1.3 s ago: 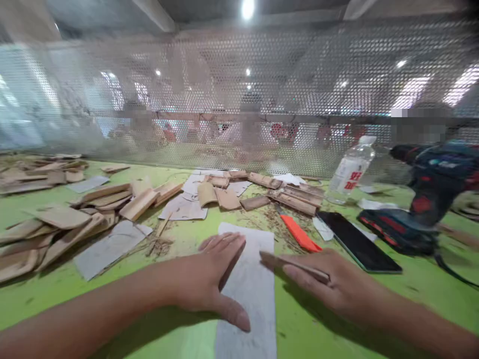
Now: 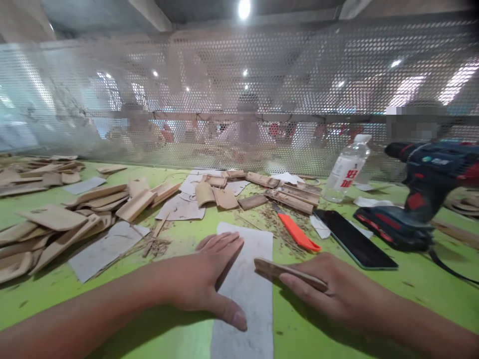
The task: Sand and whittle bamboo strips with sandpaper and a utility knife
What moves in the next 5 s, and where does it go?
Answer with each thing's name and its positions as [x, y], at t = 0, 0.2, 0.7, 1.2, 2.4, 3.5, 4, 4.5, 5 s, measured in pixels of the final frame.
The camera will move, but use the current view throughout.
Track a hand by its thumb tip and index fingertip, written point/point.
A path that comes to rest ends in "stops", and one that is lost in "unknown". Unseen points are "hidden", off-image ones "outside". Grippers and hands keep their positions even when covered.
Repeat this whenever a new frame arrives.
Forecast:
flat bamboo piece: [290, 275] [291, 275] [290, 274] [290, 274] [289, 288] [291, 267] [290, 288] stops
right hand: [281, 281]/[305, 301] [281, 280]/[302, 304] [280, 280]/[293, 301] [281, 282]/[274, 288] [280, 292]/[271, 298] [282, 279]/[275, 286] [280, 296]/[278, 308] [280, 297]/[272, 305] [281, 298]/[262, 292]

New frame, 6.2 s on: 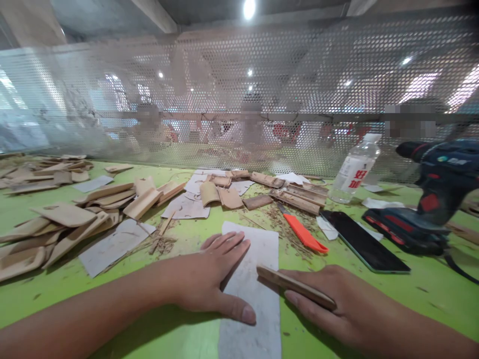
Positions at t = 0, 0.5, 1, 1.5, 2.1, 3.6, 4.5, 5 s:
flat bamboo piece: [296, 287] [296, 287] [295, 284] [295, 289] [294, 289] [295, 288] [308, 251] [299, 282]
right hand: [287, 298]/[266, 293] [287, 298]/[262, 284] [286, 290]/[268, 287] [284, 296]/[268, 299] [287, 296]/[264, 292] [287, 297]/[268, 298] [299, 253]/[301, 274] [288, 281]/[268, 273]

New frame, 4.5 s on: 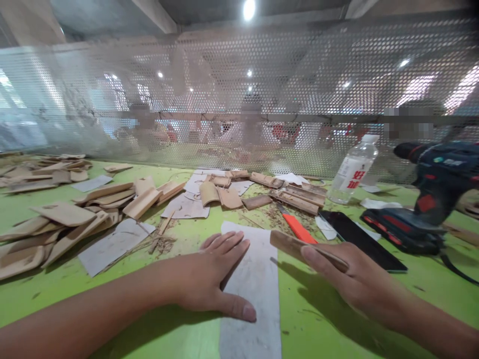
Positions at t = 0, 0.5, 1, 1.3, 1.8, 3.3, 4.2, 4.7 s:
flat bamboo piece: [308, 250] [299, 280] [299, 272] [299, 267] [298, 272] [298, 296] stops
right hand: [299, 252]/[300, 273] [288, 280]/[267, 272] unknown

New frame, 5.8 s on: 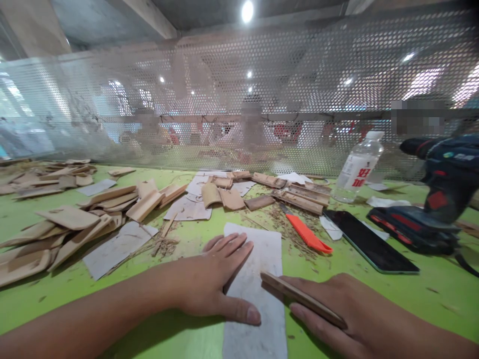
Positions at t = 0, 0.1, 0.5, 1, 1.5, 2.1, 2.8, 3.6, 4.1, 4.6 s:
flat bamboo piece: [302, 299] [302, 300] [303, 300] [303, 288] [302, 276] [305, 306] [306, 319] [303, 310] [304, 276] hidden
left hand: [267, 331]/[249, 243] [268, 331]/[249, 244] [268, 331]/[249, 243] [268, 331]/[250, 243] [267, 333]/[250, 243] [266, 340]/[250, 244] [266, 342]/[252, 245] [264, 343]/[252, 245] [268, 345]/[252, 245] [265, 349]/[253, 245]
right hand: [290, 311]/[269, 305] [290, 311]/[269, 305] [290, 309]/[271, 306] [295, 302]/[265, 284] [297, 297]/[272, 290] [300, 306]/[276, 295] [296, 304]/[275, 297] [295, 298]/[269, 291] [299, 300]/[275, 297] unknown

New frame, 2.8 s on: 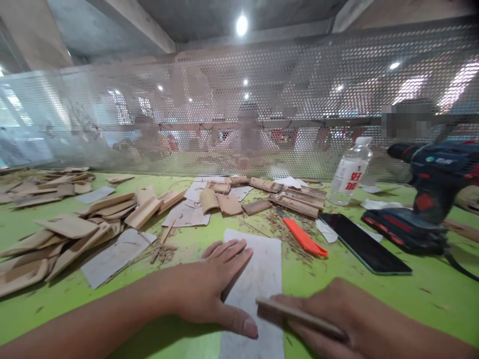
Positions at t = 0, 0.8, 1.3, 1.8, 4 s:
flat bamboo piece: [301, 319] [298, 311] [298, 277] hidden [295, 300]

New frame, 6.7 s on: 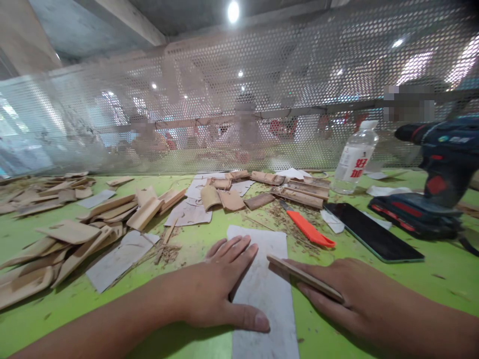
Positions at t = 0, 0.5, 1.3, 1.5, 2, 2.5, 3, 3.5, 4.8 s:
flat bamboo piece: [305, 279] [303, 288] [315, 308] [309, 271] [310, 275] [314, 318] [308, 268] [309, 310] hidden
left hand: [275, 337]/[254, 245] [277, 341]/[254, 245] [276, 343]/[254, 245] [275, 340]/[253, 245] [274, 344]/[253, 245] [274, 349]/[254, 247] [275, 345]/[253, 243] [274, 349]/[253, 247] [275, 344]/[253, 245]
right hand: [301, 288]/[269, 265] [298, 292]/[272, 268] [302, 294]/[292, 295] [303, 288]/[288, 288] [302, 289]/[283, 281] [301, 298]/[286, 295] [303, 292]/[289, 293] [301, 303]/[288, 300] unknown

